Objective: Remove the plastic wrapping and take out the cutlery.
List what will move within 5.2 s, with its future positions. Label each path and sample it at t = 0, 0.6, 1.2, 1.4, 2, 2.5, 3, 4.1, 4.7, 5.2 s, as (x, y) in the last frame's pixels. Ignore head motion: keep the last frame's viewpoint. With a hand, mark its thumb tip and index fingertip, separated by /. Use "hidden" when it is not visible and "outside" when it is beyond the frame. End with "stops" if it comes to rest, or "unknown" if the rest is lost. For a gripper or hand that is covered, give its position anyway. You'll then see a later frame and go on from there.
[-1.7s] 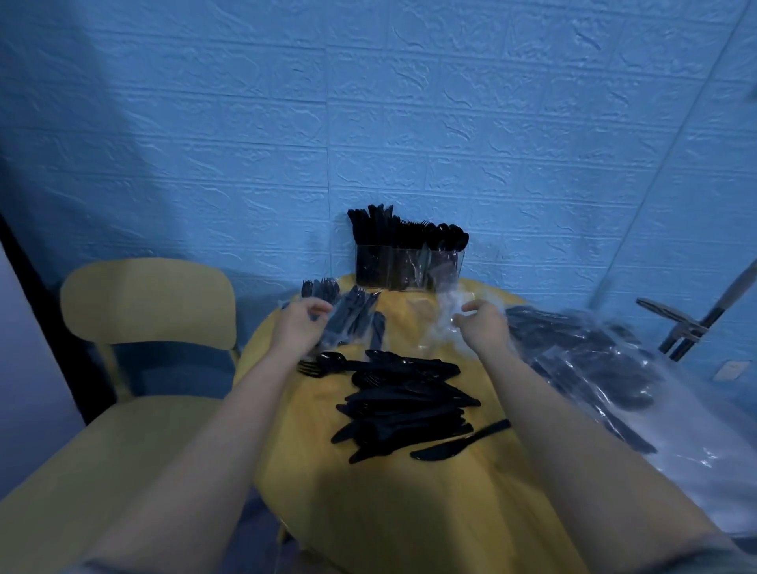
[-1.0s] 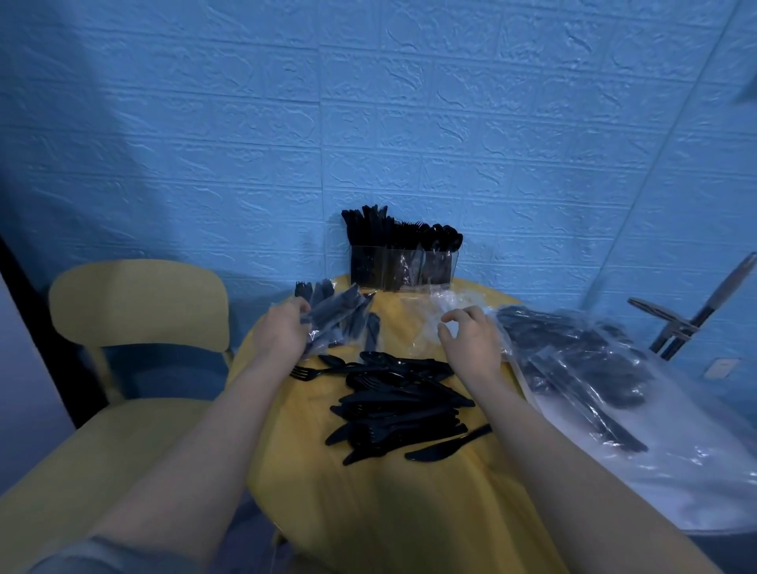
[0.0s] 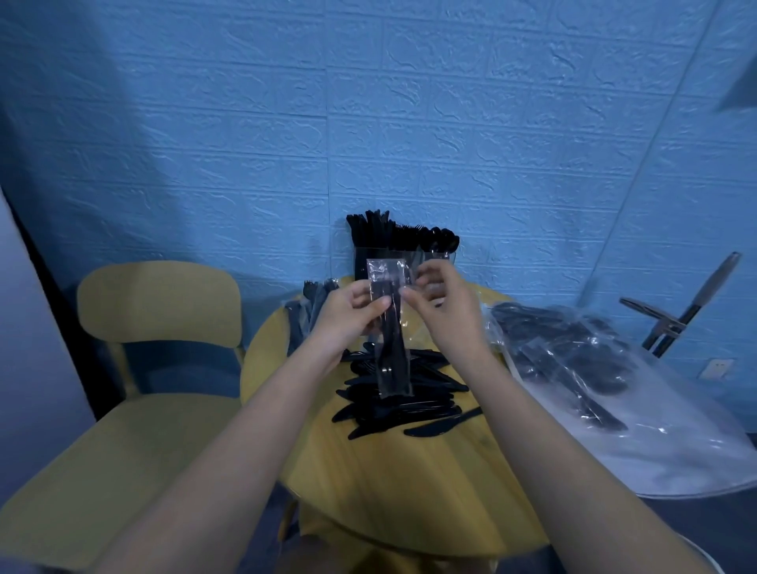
black plastic cutlery set: (392, 337) (389, 371) (369, 358) (366, 361) (389, 353) (390, 351) (388, 349) (407, 379) (401, 375) hidden
clear plastic wrapper: (390, 328) (389, 367) (372, 355) (367, 360) (390, 353) (390, 352) (388, 349) (364, 309) (430, 281) (434, 299)
left hand: (389, 300)/(393, 287) (406, 328)/(407, 324) (390, 326)/(393, 314) (392, 334)/(397, 320) (366, 330)/(368, 321) (345, 346)/(360, 338) (339, 342)/(346, 336) (320, 343)/(322, 334) (363, 319)/(365, 316) (385, 340)/(366, 340)
right hand: (401, 287)/(412, 269) (417, 316)/(420, 317) (434, 295)/(433, 295) (409, 315)/(411, 307) (433, 340)/(428, 335) (443, 342)/(438, 341) (440, 343)/(439, 339) (445, 361)/(458, 357) (424, 308)/(424, 313) (434, 316)/(446, 313)

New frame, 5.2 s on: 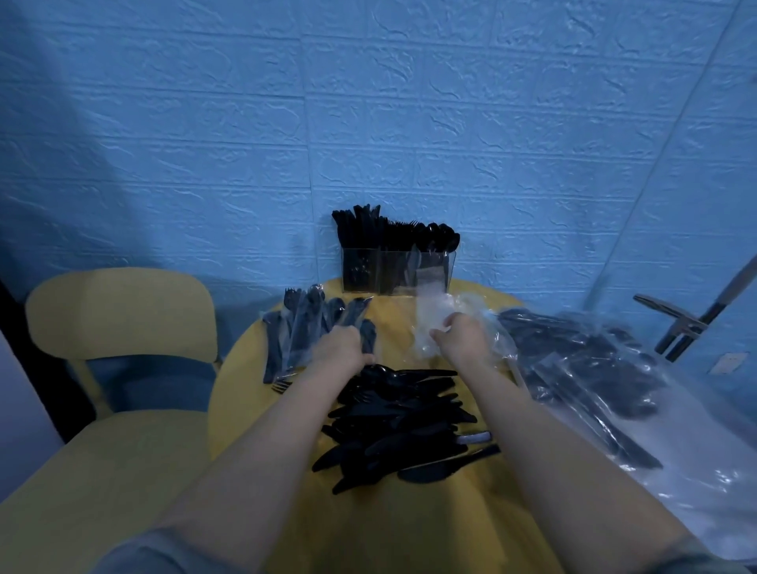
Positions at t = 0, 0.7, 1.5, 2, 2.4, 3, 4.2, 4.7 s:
clear plastic wrapper: (433, 310) (461, 320) hidden hidden hidden hidden hidden hidden
black plastic cutlery set: (351, 315) (366, 287) (336, 344) (330, 356) (324, 357) (368, 350) (391, 376) (453, 365)
clear plastic wrapper: (351, 315) (364, 282) (336, 343) (327, 354) (324, 358) (358, 348) (379, 379) (301, 363)
left hand: (377, 357)/(355, 358) (371, 303)/(364, 302) (379, 341)/(388, 344) (369, 360)/(367, 352) (354, 360)/(354, 350) (342, 338)/(354, 336) (321, 364)/(321, 360) (241, 365)/(241, 363)
right hand: (433, 328)/(446, 323) (379, 333)/(381, 321) (403, 364)/(395, 344) (404, 365)/(403, 356) (441, 363)/(441, 359) (411, 372)/(404, 374) (447, 364)/(435, 376) (509, 366)/(499, 368)

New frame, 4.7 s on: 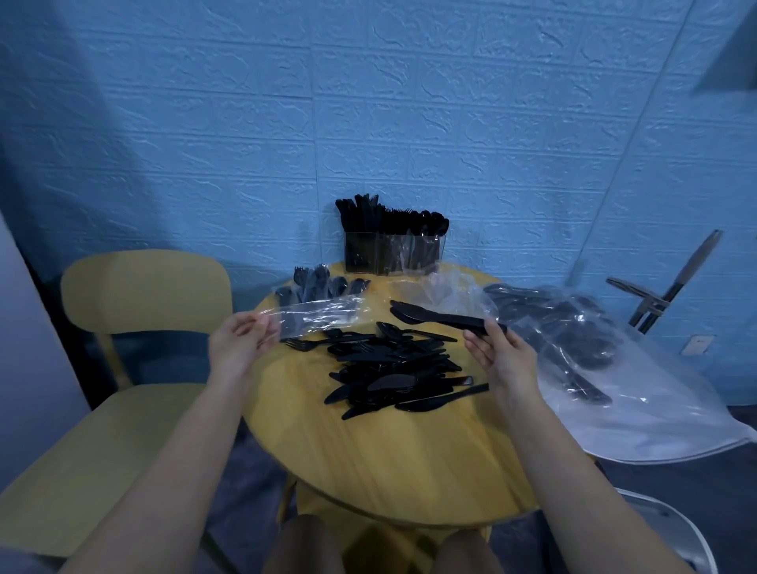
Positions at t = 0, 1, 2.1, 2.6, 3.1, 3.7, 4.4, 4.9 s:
black plastic cutlery set: (440, 318) (397, 358) hidden hidden hidden hidden hidden hidden
clear plastic wrapper: (315, 316) (413, 283) (440, 285) hidden hidden hidden hidden hidden
black plastic cutlery set: hidden (320, 287) (334, 244) (379, 302) (373, 343) (355, 375) (352, 374) (368, 341)
clear plastic wrapper: hidden (320, 287) (336, 253) (381, 304) (376, 339) (356, 373) (355, 368) (370, 336)
left hand: (264, 319)/(264, 316) (385, 295)/(391, 286) (340, 276)/(334, 271) (380, 288)/(382, 261) (391, 311)/(394, 308) (387, 328)/(390, 326) (380, 331)/(380, 323) (328, 318)/(329, 317)
right hand: (486, 317)/(478, 321) (404, 293)/(402, 292) (355, 281)/(358, 282) (401, 300)/(392, 300) (404, 307)/(407, 286) (399, 332)/(392, 321) (401, 331)/(401, 319) (423, 339)/(420, 337)

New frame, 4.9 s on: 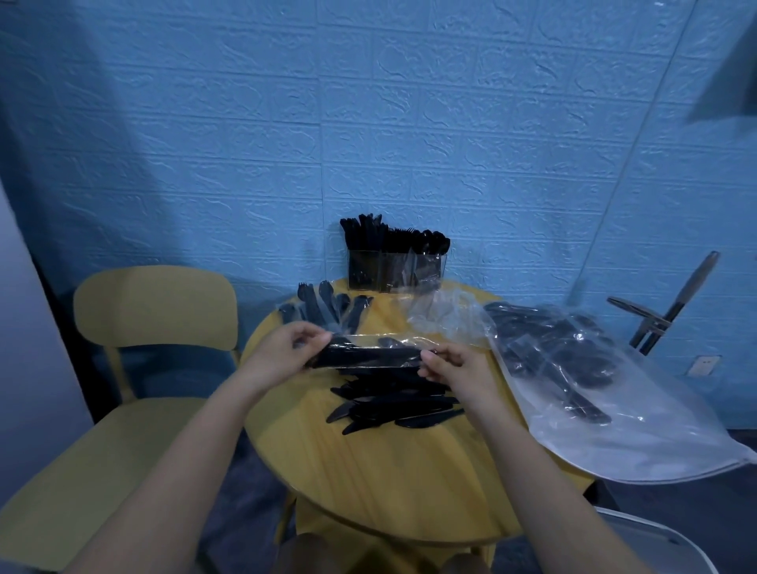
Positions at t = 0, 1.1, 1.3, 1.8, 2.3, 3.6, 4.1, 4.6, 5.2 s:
black plastic cutlery set: (369, 356) (390, 346) (418, 351) (413, 404) (404, 416) hidden hidden hidden hidden
clear plastic wrapper: (371, 352) (370, 344) (332, 345) (318, 336) (379, 351) (409, 298) (435, 305) hidden hidden
black plastic cutlery set: hidden (288, 324) (288, 324) (288, 324) (288, 324) (283, 310) (345, 293) (383, 338) (388, 351)
clear plastic wrapper: hidden (288, 324) (288, 324) (288, 324) (288, 324) (283, 310) (345, 293) (383, 335) (388, 351)
left hand: (330, 334)/(331, 333) (312, 346)/(313, 345) (273, 344)/(275, 343) (259, 356)/(262, 353) (351, 373)/(345, 365) (290, 311)/(282, 303) (359, 300)/(349, 293) (387, 332)/(389, 313) (371, 364)/(370, 362)
right hand: (423, 355)/(420, 354) (447, 347)/(440, 348) (469, 354)/(464, 357) (460, 393)/(455, 401) (430, 388)/(442, 378) (405, 299)/(406, 297) (368, 312)/(363, 307) (402, 336)/(394, 336) (402, 343)/(396, 347)

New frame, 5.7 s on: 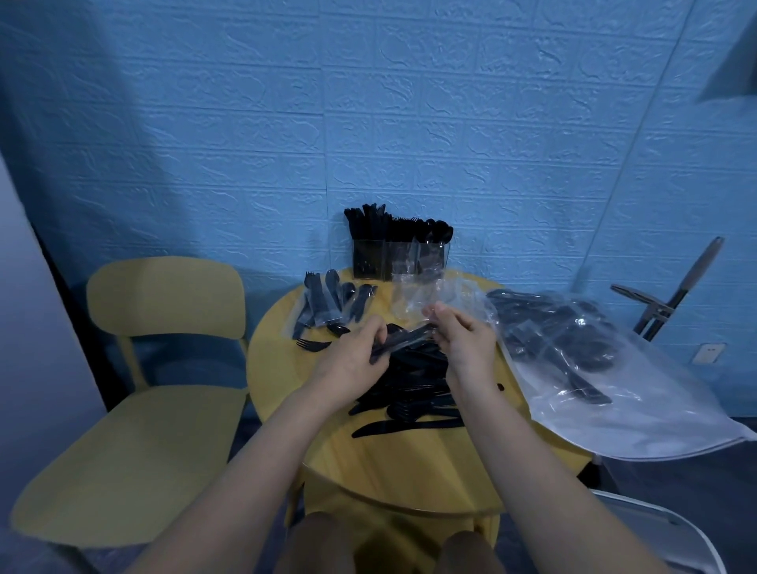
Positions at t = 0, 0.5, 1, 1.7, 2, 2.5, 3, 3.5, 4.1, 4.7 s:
black plastic cutlery set: (400, 340) (383, 335) (386, 339) (392, 345) (387, 343) (387, 347) (391, 363) (418, 404) (405, 420) hidden
clear plastic wrapper: (400, 340) (385, 335) (386, 338) (392, 344) (387, 343) (385, 346) (385, 363) (299, 371) (369, 361) (417, 287)
left hand: (388, 351)/(383, 343) (362, 341)/(362, 334) (361, 342)/(361, 337) (390, 356)/(379, 343) (347, 328)/(342, 315) (340, 345)/(347, 334) (327, 356)/(332, 351) (232, 384)/(237, 381) (342, 379)/(334, 366) (357, 322)/(354, 315)
right hand: (435, 307)/(427, 305) (456, 314)/(456, 309) (421, 325)/(417, 318) (414, 338)/(408, 336) (431, 341)/(427, 337) (434, 340)/(425, 339) (440, 358)/(435, 360) (471, 392)/(468, 396) (428, 384)/(434, 384) (415, 312)/(414, 311)

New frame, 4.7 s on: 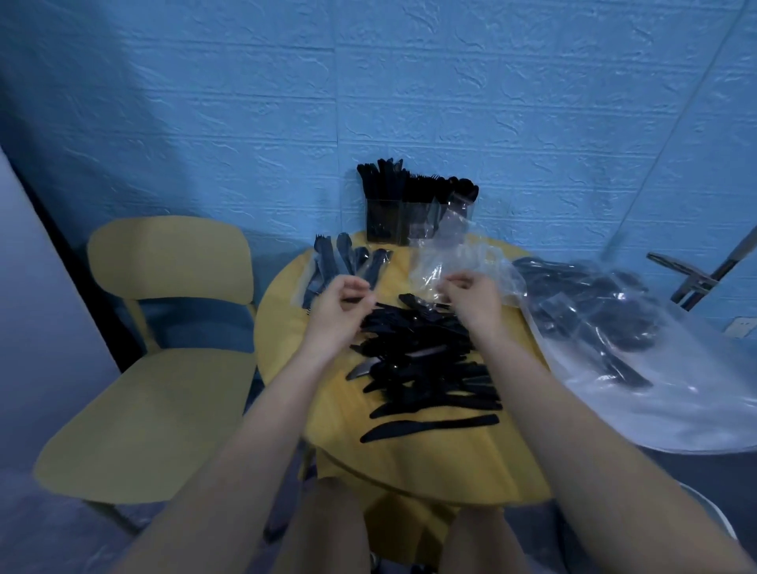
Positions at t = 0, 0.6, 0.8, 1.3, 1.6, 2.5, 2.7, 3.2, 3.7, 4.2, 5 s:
wrapped black cutlery set: (325, 260) (327, 256) (327, 255) (391, 252) (414, 300) (377, 424) (373, 424) (378, 424) (380, 421) (381, 422) (377, 399)
left hand: (373, 293)/(369, 285) (346, 287)/(339, 276) (338, 270)/(335, 273) (391, 243)/(396, 242) (410, 293)/(411, 260) (409, 377)/(413, 376) (404, 381)/(405, 379) (415, 397)/(414, 379) (414, 387)/(409, 372) (412, 385)/(407, 368) (413, 386)/(414, 363)
right hand: (436, 282)/(435, 281) (455, 257)/(458, 263) (452, 263)/(452, 268) (386, 266)/(390, 239) (430, 299)/(419, 289) (420, 385)/(421, 348) (419, 385)/(415, 360) (433, 374)/(425, 361) (432, 376)/(429, 363) (430, 374)/(429, 371) (425, 372)/(426, 359)

